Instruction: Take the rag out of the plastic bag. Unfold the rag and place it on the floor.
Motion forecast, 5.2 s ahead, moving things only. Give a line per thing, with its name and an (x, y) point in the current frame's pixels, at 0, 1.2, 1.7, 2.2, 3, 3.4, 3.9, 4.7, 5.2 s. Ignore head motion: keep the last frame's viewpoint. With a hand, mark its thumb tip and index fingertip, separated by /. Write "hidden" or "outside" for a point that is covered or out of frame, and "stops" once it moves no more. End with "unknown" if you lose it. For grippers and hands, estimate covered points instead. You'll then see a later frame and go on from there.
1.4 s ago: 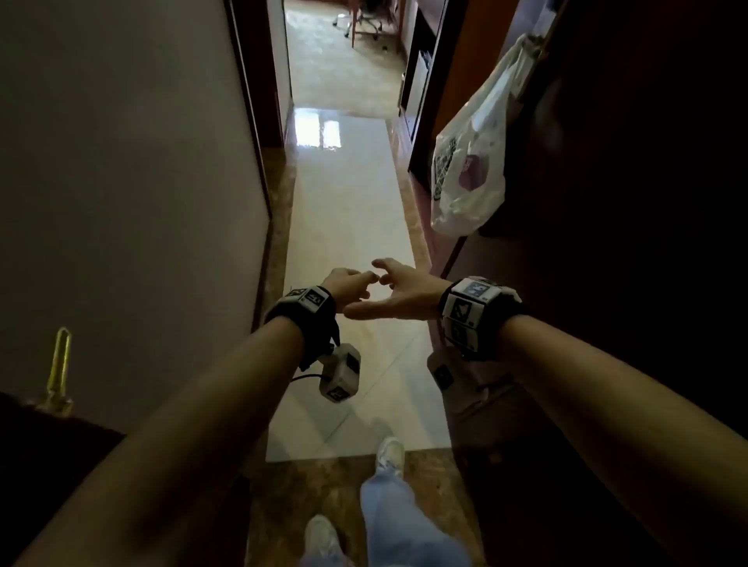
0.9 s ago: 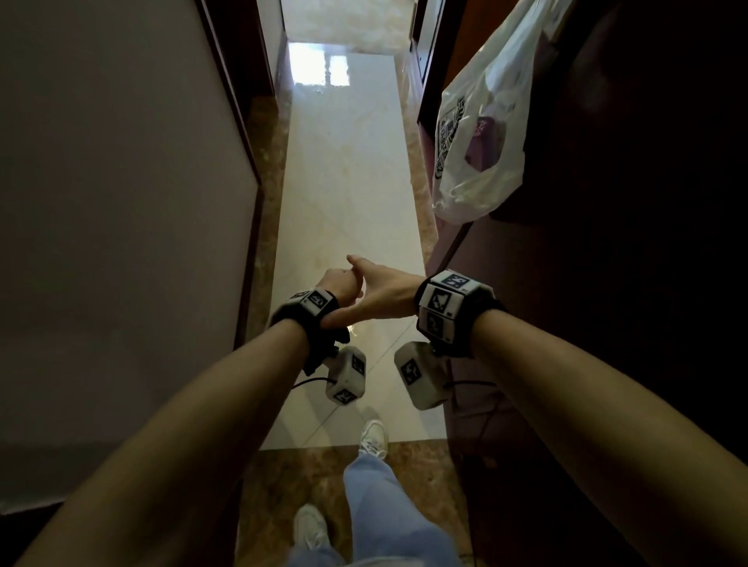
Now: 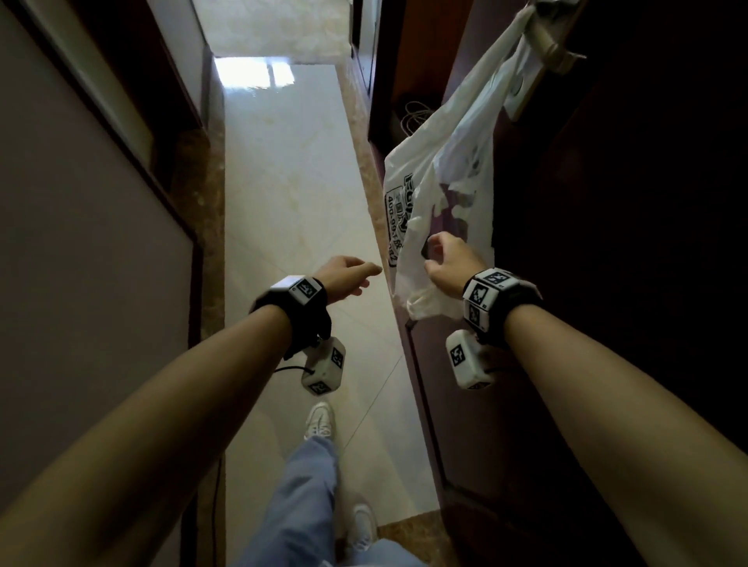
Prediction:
grey cloth rag: hidden hidden hidden hidden (434, 237) (430, 258) (259, 357) (201, 491) (248, 473)
left hand: (382, 264)/(375, 272) (389, 211)/(388, 221) (379, 219)/(379, 227) (377, 207)/(377, 215) (369, 257)/(365, 260) (344, 333)/(337, 324) (259, 386)/(245, 340) (225, 518)/(222, 477) (260, 487)/(264, 473)

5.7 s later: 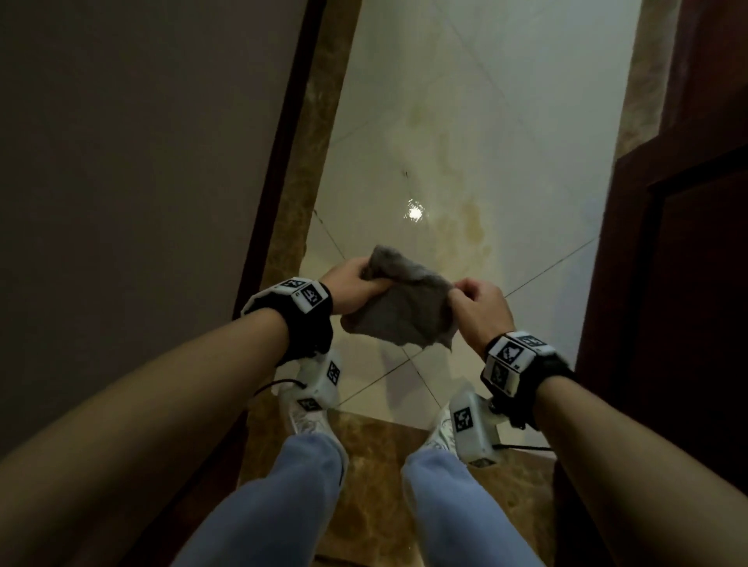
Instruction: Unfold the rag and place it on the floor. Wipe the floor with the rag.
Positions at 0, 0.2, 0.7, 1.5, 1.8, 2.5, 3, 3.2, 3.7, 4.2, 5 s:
grey cloth rag: (402, 302) (400, 299) (406, 264) (381, 360) (376, 357) (383, 360) (435, 400) (479, 407) (477, 394) (439, 387) (508, 409)
left hand: (396, 282)/(395, 278) (394, 281)/(392, 281) (398, 249)/(398, 244) (363, 354)/(366, 344) (352, 332)/(335, 332) (382, 314)/(375, 311) (427, 345)/(419, 338) (428, 343)/(418, 334) (430, 361)/(421, 348) (424, 360)/(419, 351) (442, 366)/(436, 352)
right hand: (452, 293)/(441, 298) (444, 291)/(437, 291) (433, 251)/(431, 244) (405, 342)/(397, 333) (382, 359)/(368, 334) (387, 382)/(369, 361) (447, 426)/(419, 397) (487, 436)/(464, 401) (470, 412)/(459, 388) (436, 405)/(420, 381) (496, 429)/(493, 398)

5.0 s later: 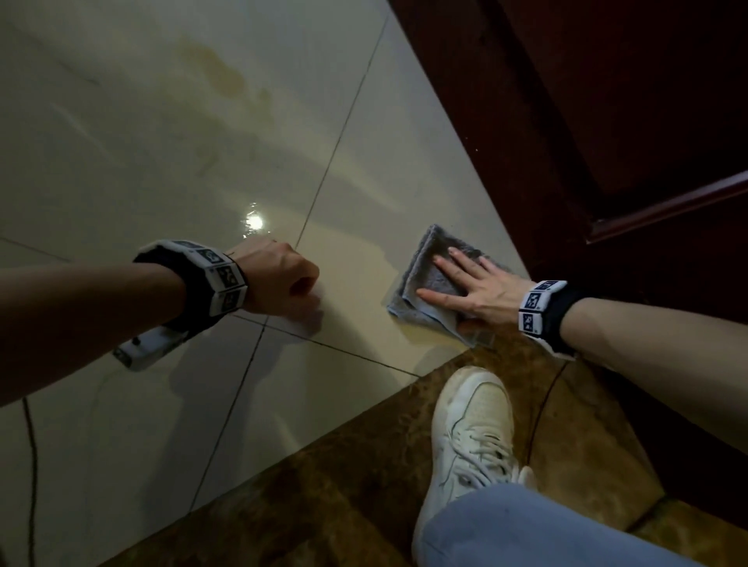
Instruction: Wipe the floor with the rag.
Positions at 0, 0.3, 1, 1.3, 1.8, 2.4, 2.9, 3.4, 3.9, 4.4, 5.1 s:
grey cloth rag: (450, 284) (345, 311) (115, 482) (91, 484) (127, 316) (156, 296) (297, 210) (225, 255) (178, 356) (88, 366) (25, 243)
left hand: (318, 294)/(295, 282) (250, 290)/(227, 279) (50, 367)/(15, 375) (61, 380)/(34, 386) (82, 312)/(67, 295) (103, 277)/(93, 267) (174, 250)/(167, 232) (127, 261)/(116, 246) (81, 303)/(93, 286) outside outside
right hand: (456, 325)/(421, 284) (367, 352)/(313, 331) (138, 509)/(68, 533) (135, 509)/(61, 492) (135, 365)/(84, 312) (165, 327)/(115, 284) (298, 234)/(279, 185) (205, 287)/(197, 227) (219, 389)/(159, 410) (132, 402)/(65, 424) outside

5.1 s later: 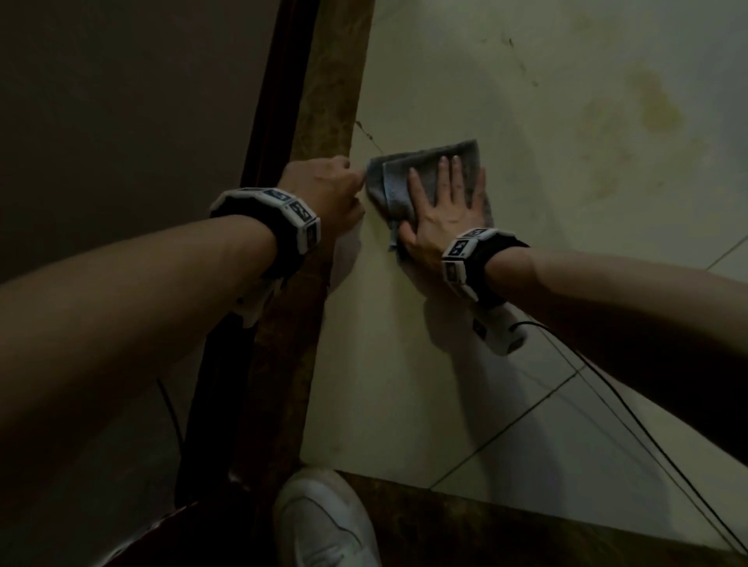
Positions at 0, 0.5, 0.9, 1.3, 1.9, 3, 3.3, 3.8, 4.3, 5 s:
grey cloth rag: (429, 199) (368, 300) (422, 208) (438, 316) outside (701, 271) outside outside (582, 267) (574, 237)
left hand: (365, 198)/(357, 184) (369, 190)/(367, 185) (369, 209)/(368, 199) (420, 221)/(416, 206) (605, 260)/(600, 236) (616, 246)/(618, 213) (656, 251)/(666, 216) (621, 243)/(639, 214) (569, 211)/(556, 197) (545, 191)/(530, 185)
right hand: (397, 223)/(415, 169) (359, 354)/(328, 325) (397, 233)/(383, 197) (443, 364)/(407, 328) (731, 312)/(730, 254) (670, 313)/(660, 258) outside (696, 315)/(728, 258) (577, 302)/(555, 262) (543, 278)/(533, 227)

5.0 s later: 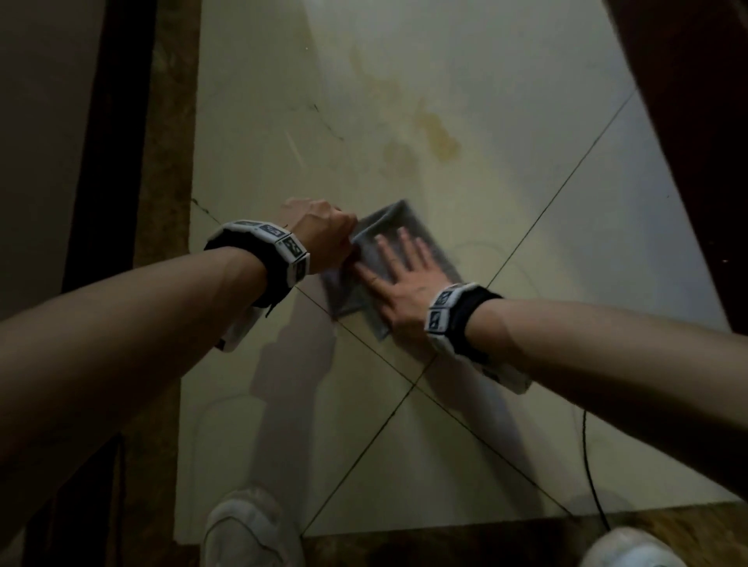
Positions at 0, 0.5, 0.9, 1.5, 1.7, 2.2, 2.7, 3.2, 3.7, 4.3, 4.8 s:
grey cloth rag: (388, 265) (386, 259) (490, 210) (381, 313) (385, 300) (364, 299) (355, 299) (442, 214) (428, 211) (350, 234) (496, 178)
left hand: (348, 233)/(341, 228) (353, 239)/(342, 231) (374, 234)/(372, 222) (407, 252)/(398, 233) (392, 261)/(376, 239) (354, 257)/(349, 253) (340, 248)/(324, 250) (371, 190)/(352, 199) (392, 166)/(383, 175) (358, 159)/(342, 172) (361, 166)/(347, 173)
right hand: (370, 307)/(354, 263) (388, 293)/(366, 255) (458, 238)/(468, 195) (416, 337)/(387, 306) (454, 319)/(424, 276) (364, 316)/(369, 294) (358, 331)/(339, 295) (407, 244)/(415, 196) (414, 222)/(405, 192) (329, 248)/(320, 224) (472, 185)/(484, 152)

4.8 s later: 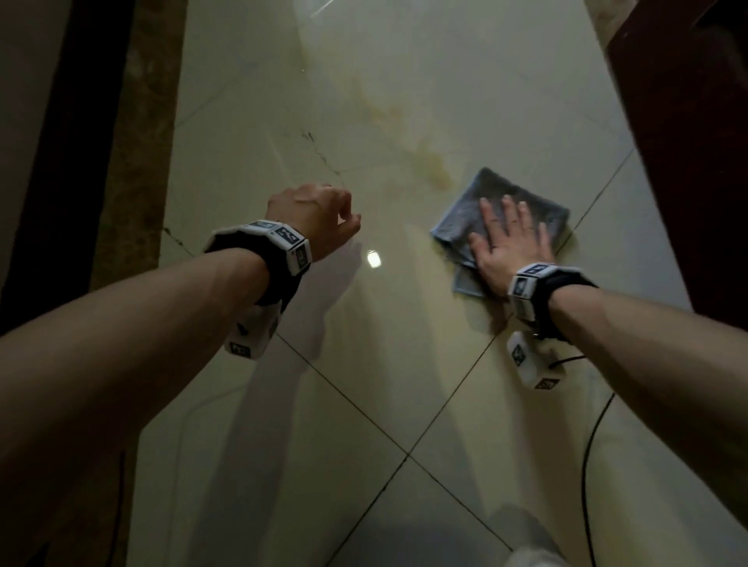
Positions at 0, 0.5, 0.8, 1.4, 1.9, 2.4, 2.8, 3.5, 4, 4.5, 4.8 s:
grey cloth rag: (499, 229) (392, 232) (292, 276) (501, 229) (409, 225) (243, 337) (393, 230) (207, 308) (369, 231) (472, 220) (346, 249)
left hand: (360, 210)/(343, 215) (331, 203)/(324, 181) (299, 208)/(296, 190) (367, 220)/(363, 210) (348, 223)/(343, 211) (254, 235)/(248, 216) (261, 253)/(250, 241) (198, 284)/(181, 289) (273, 266)/(269, 261) (350, 251)/(348, 255) (340, 238)/(330, 232)
right hand: (475, 235)/(487, 201) (366, 244)/(370, 205) (254, 305)/(249, 267) (481, 231)/(491, 198) (381, 235)/(383, 197) (234, 369)/(203, 344) (371, 240)/(374, 202) (207, 356)/(171, 330) (348, 243)/(342, 204) (446, 229)/(452, 193) (331, 284)/(316, 242)

